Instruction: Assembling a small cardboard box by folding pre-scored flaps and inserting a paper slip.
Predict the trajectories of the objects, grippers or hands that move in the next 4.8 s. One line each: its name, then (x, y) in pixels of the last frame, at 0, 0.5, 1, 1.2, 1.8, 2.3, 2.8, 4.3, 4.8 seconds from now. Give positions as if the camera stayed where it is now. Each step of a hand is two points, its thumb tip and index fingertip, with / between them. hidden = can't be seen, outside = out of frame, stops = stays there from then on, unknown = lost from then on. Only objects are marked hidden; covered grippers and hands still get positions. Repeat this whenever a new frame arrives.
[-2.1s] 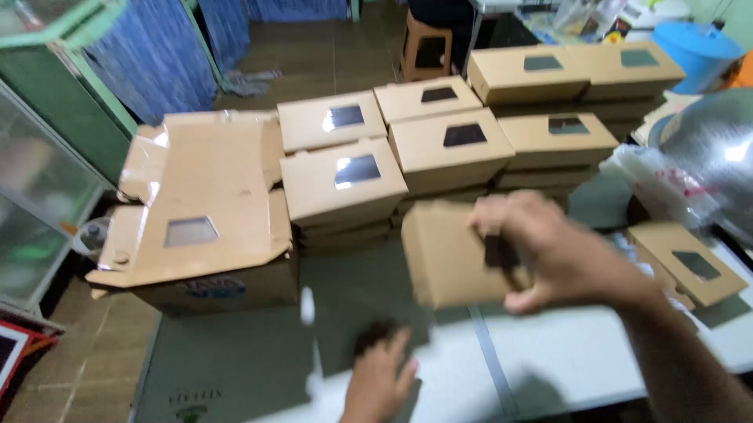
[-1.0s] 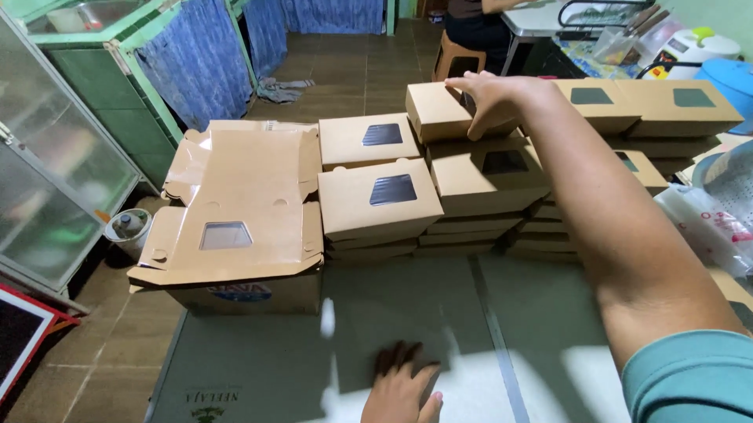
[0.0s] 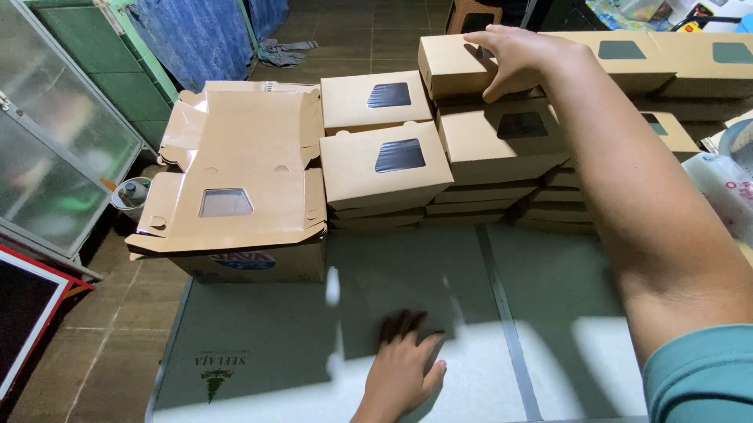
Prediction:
assembled brown window box: (473, 65) (419, 98) (419, 98) (419, 98) (419, 98) (419, 98) hidden hidden hidden
flat cardboard box blank with window: (238, 167) (238, 167) (244, 162) (241, 159) (423, 263) (554, 338) (518, 372) (475, 337) (464, 333)
left hand: (444, 364)/(440, 338) (445, 368)/(444, 339) (445, 367)/(438, 339) (446, 366)/(444, 334) (448, 365)/(448, 334) (417, 322)/(428, 308) outside/(472, 400) (420, 376)/(428, 358) outside/(478, 393)
right hand: (489, 101)/(467, 31) (331, 155)/(318, 105) (266, 225)/(265, 242) (254, 221)/(247, 231) unknown

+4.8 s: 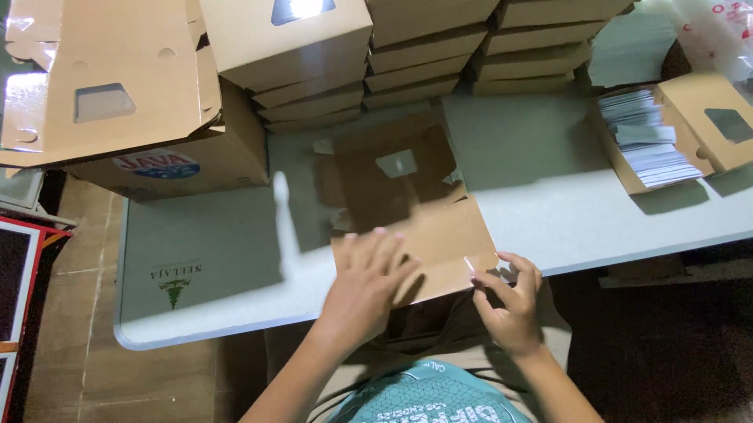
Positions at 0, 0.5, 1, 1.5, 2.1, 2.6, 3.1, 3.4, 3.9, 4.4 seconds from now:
flat cardboard box blank with window: (402, 211) (412, 207) (413, 204) (411, 205) (409, 203) (405, 238) (408, 254) (410, 258) (403, 270) (404, 278)
left hand: (380, 296)/(419, 265) (412, 292)/(438, 278) (410, 289)/(439, 276) (432, 284)/(435, 284) (429, 292)/(442, 248) (432, 292)/(437, 270) (440, 315)/(446, 269) (442, 323)/(456, 279) (444, 296)/(447, 261) (458, 308)/(452, 246)
right hand: (478, 286)/(473, 278) (455, 307)/(454, 279) (459, 305)/(466, 271) (468, 277)/(481, 239) (459, 239)/(458, 246) (442, 249)/(449, 232) (461, 241)/(464, 222) (461, 240)/(462, 211) (450, 235)/(450, 240) (479, 208)/(486, 175)

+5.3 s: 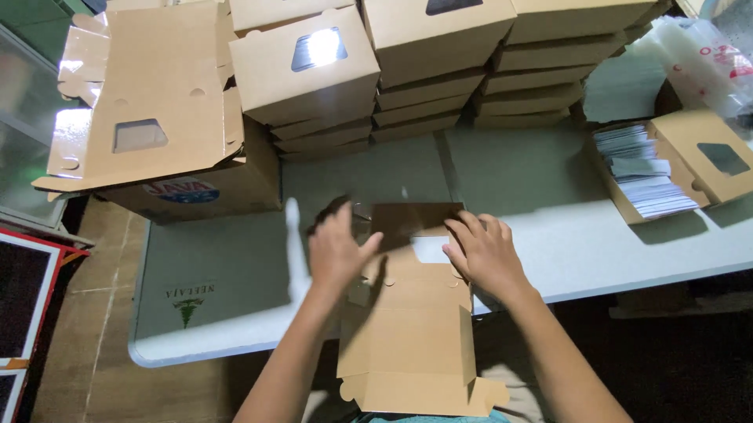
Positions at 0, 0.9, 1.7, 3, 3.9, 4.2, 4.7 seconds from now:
flat cardboard box blank with window: (412, 305) (412, 312) (428, 312) (432, 284) (426, 261) (428, 259) (426, 251)
left hand: (381, 242)/(363, 224) (376, 249)/(381, 211) (381, 262)/(387, 221) (356, 299)/(353, 251) (388, 305)/(400, 269) (371, 334)/(372, 282) (407, 334)/(401, 283)
right hand: (448, 246)/(450, 225) (417, 257)/(411, 234) (395, 256)/(395, 237) (384, 277)/(406, 215) (415, 310)/(409, 276) stops

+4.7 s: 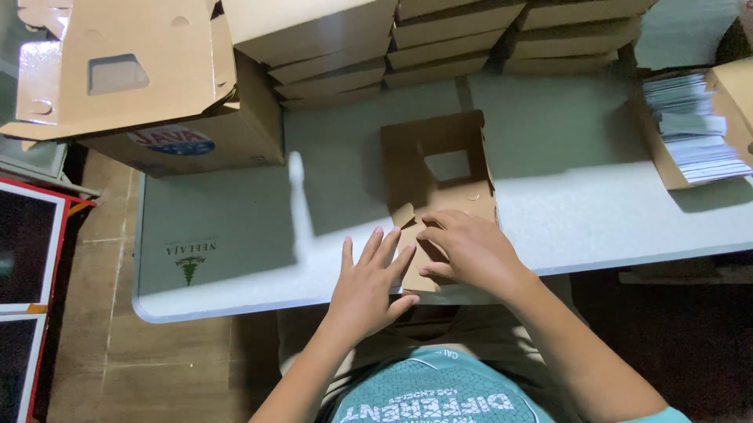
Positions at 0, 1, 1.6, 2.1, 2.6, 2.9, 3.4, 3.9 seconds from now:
flat cardboard box blank with window: (441, 214) (449, 227) (452, 212) (451, 208) (451, 208) (439, 213) (428, 210) (418, 228)
left hand: (418, 300)/(413, 248) (420, 327)/(399, 267) (413, 286)/(412, 269) (405, 266)/(380, 277) (410, 272)/(415, 241) (423, 291)/(419, 255) (435, 222)/(431, 241) (371, 179)/(380, 159)
right hand: (430, 272)/(423, 242) (503, 321)/(495, 255) (507, 287)/(522, 281) (499, 275)/(531, 285) (492, 275)/(505, 260) (493, 296)/(489, 262) (500, 246)/(482, 214) (448, 224)/(428, 164)

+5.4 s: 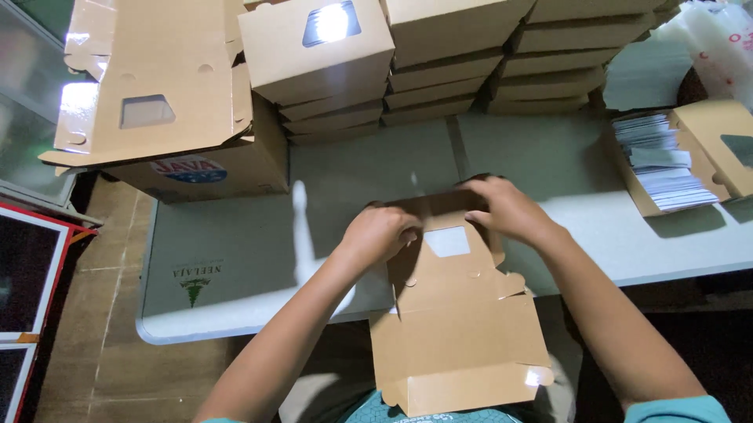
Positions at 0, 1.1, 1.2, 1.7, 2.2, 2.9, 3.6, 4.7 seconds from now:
flat cardboard box blank with window: (453, 300) (446, 311) (446, 308) (453, 296) (449, 308) (446, 304) (439, 301) (426, 233)
left hand: (413, 238)/(415, 226) (413, 264)/(412, 232) (415, 281)/(416, 253) (423, 304)/(407, 283) (423, 297)/(413, 293) (411, 297)/(411, 269) (404, 298)/(404, 275) (405, 270)/(387, 239)
right hand: (467, 218)/(463, 186) (467, 248)/(470, 218) (469, 235)/(468, 211) (507, 224)/(493, 220) (508, 300)/(487, 274) (432, 295)/(439, 260) (443, 332)/(427, 253) (500, 268)/(506, 267)

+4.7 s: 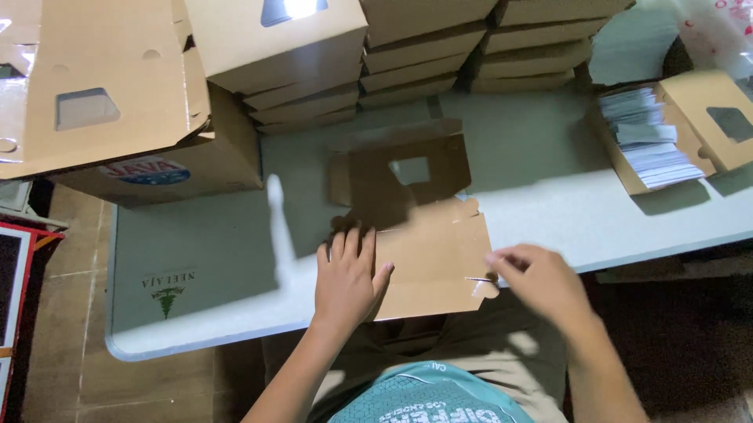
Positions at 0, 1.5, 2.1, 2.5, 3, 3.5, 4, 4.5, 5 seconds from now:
flat cardboard box blank with window: (412, 223) (425, 207) (427, 208) (431, 213) (428, 213) (421, 211) (402, 217) (392, 235) (390, 234)
left hand: (392, 263)/(371, 231) (466, 248)/(452, 237) (456, 267)/(451, 271) (458, 275)/(456, 280) (462, 279)/(455, 287) (473, 259)/(471, 263) (462, 261)/(469, 247) (467, 257)/(464, 245) (462, 250)/(460, 237)
right hand: (489, 256)/(496, 254) (471, 284)/(479, 267) (473, 272)/(471, 266) (466, 283)/(480, 259) (465, 278)/(472, 265) (464, 296)/(478, 269) (469, 279)/(481, 262) (485, 269)/(485, 252) (479, 252)/(482, 246)

